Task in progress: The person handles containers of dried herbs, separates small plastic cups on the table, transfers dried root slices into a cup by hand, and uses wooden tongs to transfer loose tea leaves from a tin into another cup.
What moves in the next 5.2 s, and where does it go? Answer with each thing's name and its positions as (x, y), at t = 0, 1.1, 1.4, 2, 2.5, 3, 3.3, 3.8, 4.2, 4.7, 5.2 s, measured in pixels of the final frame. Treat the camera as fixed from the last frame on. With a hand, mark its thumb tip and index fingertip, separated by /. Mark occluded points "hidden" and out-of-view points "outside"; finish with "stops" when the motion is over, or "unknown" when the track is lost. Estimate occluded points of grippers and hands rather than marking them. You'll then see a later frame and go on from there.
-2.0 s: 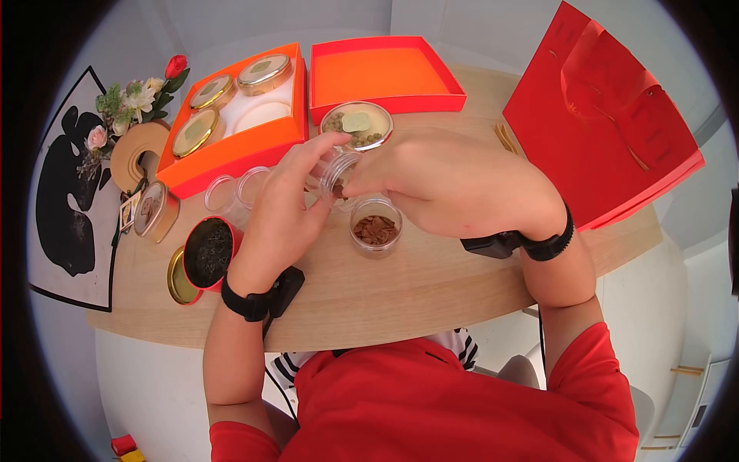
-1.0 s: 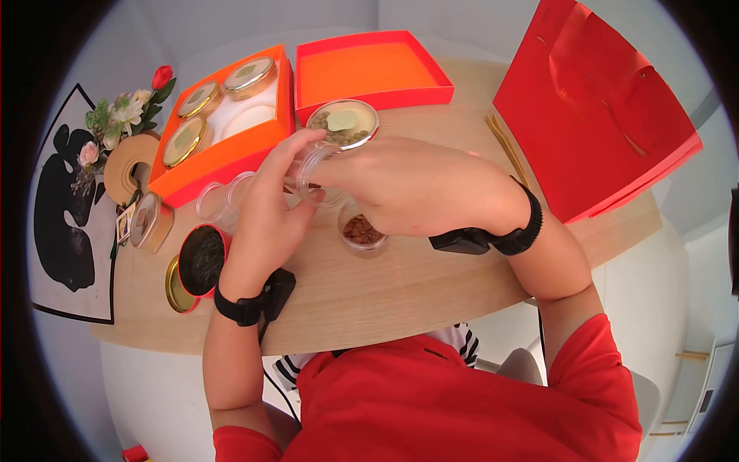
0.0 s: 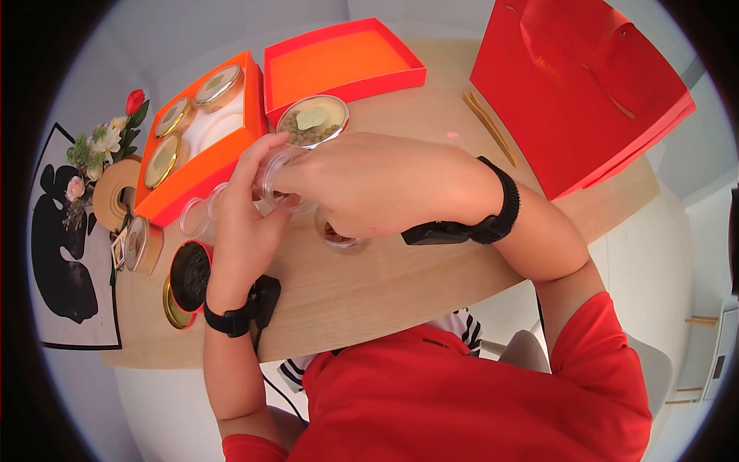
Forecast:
right hand: (347, 212)/(290, 189) (339, 211)/(291, 195) (345, 206)/(307, 195) (347, 214)/(313, 204) (349, 214)/(322, 203) (341, 203)/(319, 197) (335, 211)/(313, 206) (329, 202)/(313, 201) (329, 203)/(302, 196) (336, 196)/(304, 191) (312, 202)/(288, 191)

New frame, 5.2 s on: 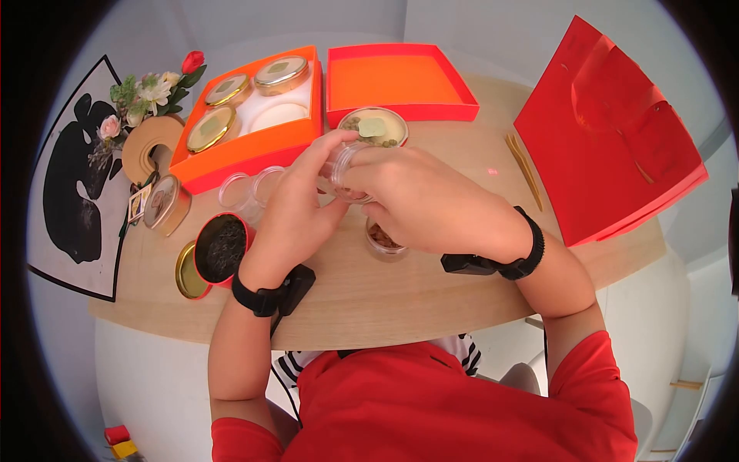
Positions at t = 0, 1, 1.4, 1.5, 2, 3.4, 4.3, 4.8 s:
clear plastic cup: (344, 170) (345, 169) (347, 172) (346, 171) hidden (372, 196) (386, 214) (387, 194)
left hand: (350, 197)/(354, 135) (350, 197)/(354, 131) (349, 196)/(352, 132) (349, 195)/(352, 133) (356, 179)/(361, 146) (362, 209)/(379, 142) (354, 202)/(380, 145) (351, 199)/(366, 139)
right hand: (372, 205)/(352, 190) (375, 195)/(353, 185) (378, 183)/(352, 174) (377, 178)/(351, 170) (206, 225)/(205, 217) (399, 173)/(374, 160) (403, 239)/(367, 162) (406, 217)/(375, 150)

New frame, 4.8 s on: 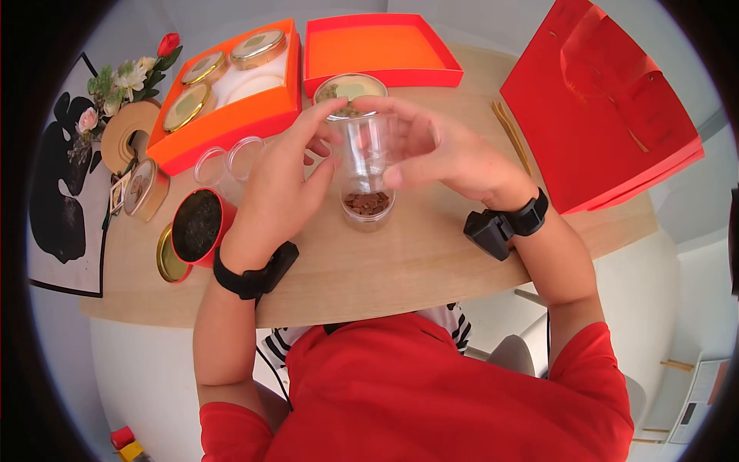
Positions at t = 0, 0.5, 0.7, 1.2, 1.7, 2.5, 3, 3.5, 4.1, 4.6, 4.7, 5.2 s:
clear plastic cup: (365, 156) (372, 133) (358, 140) (361, 137) (372, 146) (568, 315) (573, 227) (422, 141) (409, 145) stops
clear plastic cup with dried root slices: (367, 204) (367, 204) (367, 204) (367, 204) (367, 204) (367, 204) (343, 156) (345, 177) stops
left hand: (328, 163)/(342, 100) (347, 173)/(351, 91) (343, 172)/(352, 94) (348, 174)/(351, 95) (360, 179)/(365, 94) (374, 218)/(374, 140) (356, 189)/(348, 123) (350, 206)/(353, 132) (255, 213)/(238, 145) (121, 178)/(126, 170) (123, 177)/(133, 172) (212, 275)/(177, 187)
right hand: (384, 177)/(352, 111) (396, 105)/(368, 121) (392, 105)/(363, 128) (390, 103)/(362, 134) (389, 99)/(357, 123) (566, 348)/(567, 301) (581, 237)/(558, 191) (422, 166)/(415, 107) (416, 153)/(395, 124) (407, 114)/(385, 89) (396, 114)/(371, 80) (382, 197)/(367, 123)

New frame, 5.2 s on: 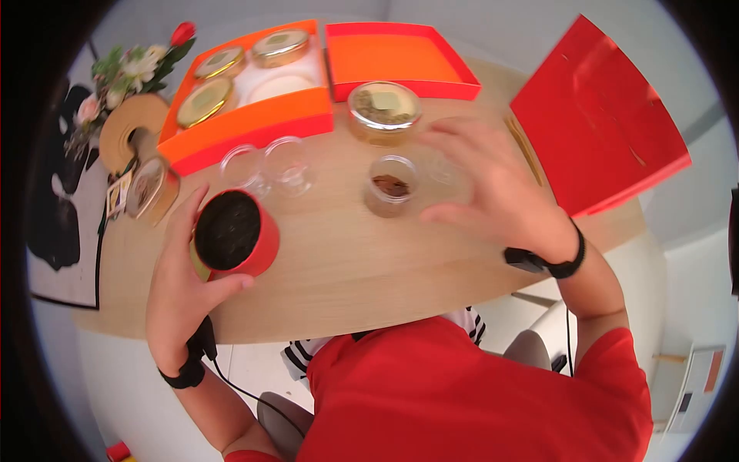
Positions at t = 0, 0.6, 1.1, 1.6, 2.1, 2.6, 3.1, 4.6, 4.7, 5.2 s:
clear plastic cup: (440, 173) (440, 173) (440, 173) (440, 173) (440, 173) (440, 173) (486, 112) (428, 186) stops
clear plastic cup with dried root slices: (390, 185) (494, 87) (480, 121) (473, 123) (447, 105) (434, 103) stops
red tin of loose tea leaves: (236, 233) (265, 239) (374, 220) (374, 214) (370, 208) (367, 205) (370, 202) (370, 213) stops
wooden tongs: (524, 148) (524, 148) (524, 148) (524, 148) (524, 148) (524, 148) hidden (515, 146) (514, 154) (470, 139)
left hand: (247, 285)/(206, 186) (284, 288)/(240, 178) (380, 270)/(382, 166) (379, 260)/(376, 163) (375, 251)/(368, 157) (370, 253)/(354, 161) (369, 249)/(359, 159) (363, 262)/(364, 171) (355, 265)/(358, 170) (323, 169)/(338, 130)
right hand: (433, 203)/(426, 133) (485, 98)/(492, 66) (474, 140)/(474, 99) (472, 140)/(469, 99) (447, 110)/(459, 80) (453, 140)/(458, 97) (474, 129)/(480, 90) (520, 153)/(516, 128) (518, 151)/(511, 122) (492, 129)/(445, 104)

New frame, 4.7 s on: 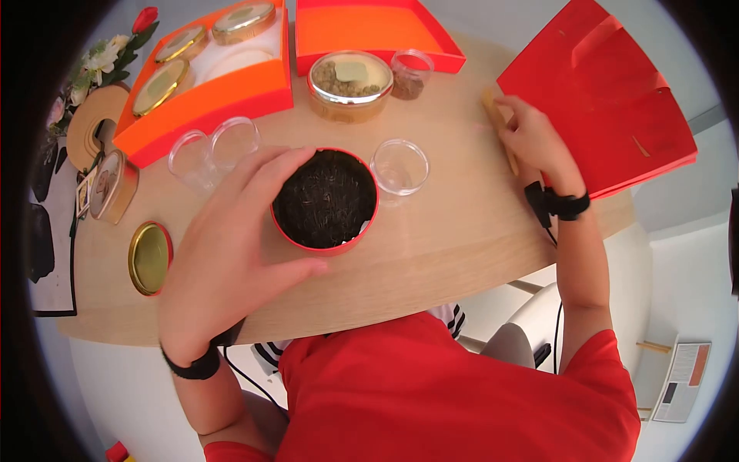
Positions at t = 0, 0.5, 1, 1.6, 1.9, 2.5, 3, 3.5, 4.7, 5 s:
red tin of loose tea leaves: (326, 201) (325, 201) (325, 201) (325, 201) (325, 201) (325, 201) (324, 203) (350, 248) (367, 309) (351, 277)
wooden tongs: (501, 133) (438, 103) (413, 175) (413, 186) (377, 172) (378, 161) (401, 149) (490, 119) (616, 233) (549, 311)
left hand: (307, 265)/(305, 153) (264, 153)/(285, 106) (272, 154)/(294, 121) (282, 160)/(304, 139) (285, 166)/(307, 145) (282, 166)/(304, 147) (316, 267)/(319, 134) (333, 317)/(340, 149) (420, 318)/(361, 191) (395, 280)/(319, 161)
right hand: (505, 130)/(498, 99) (476, 100)/(415, 69) (406, 193)/(395, 172) (392, 202)/(392, 198) (364, 184)/(363, 177) (353, 184)/(371, 177) (387, 153)/(391, 148) (558, 91)/(510, 90) (641, 190)/(612, 155) (610, 300)/(614, 258)

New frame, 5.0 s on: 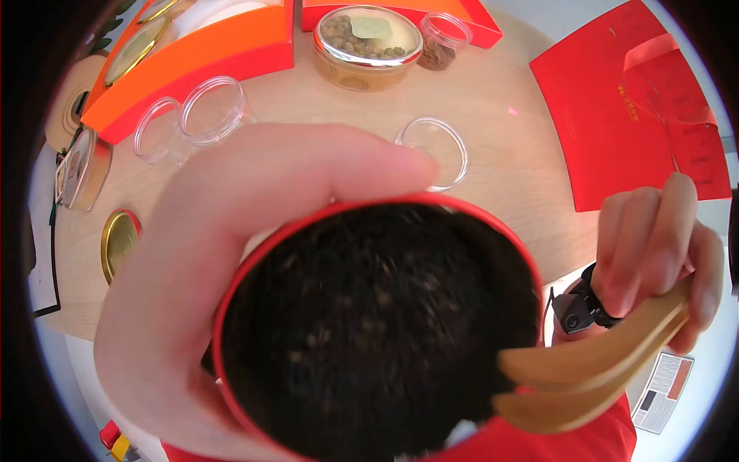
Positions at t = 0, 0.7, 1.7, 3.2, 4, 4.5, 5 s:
red tin of loose tea leaves: (379, 333) (357, 275) (466, 432) (345, 287) (335, 189) (327, 182) (326, 183)
wooden tongs: (595, 364) (520, 261) (561, 430) (466, 306) (528, 213) (492, 209) (501, 196)
left hand: (453, 359)/(338, 154) (340, 348)/(386, 184) (425, 452)/(373, 330) (320, 355)/(375, 205) (326, 278)/(333, 102) (315, 268)/(312, 96) (318, 273)/(309, 108)
right hand: (658, 369)/(685, 344) (565, 353)/(524, 254) (626, 418)/(632, 422) (477, 370)/(444, 320) (498, 220)/(497, 194) (463, 208)/(455, 203) (481, 194)/(477, 175)

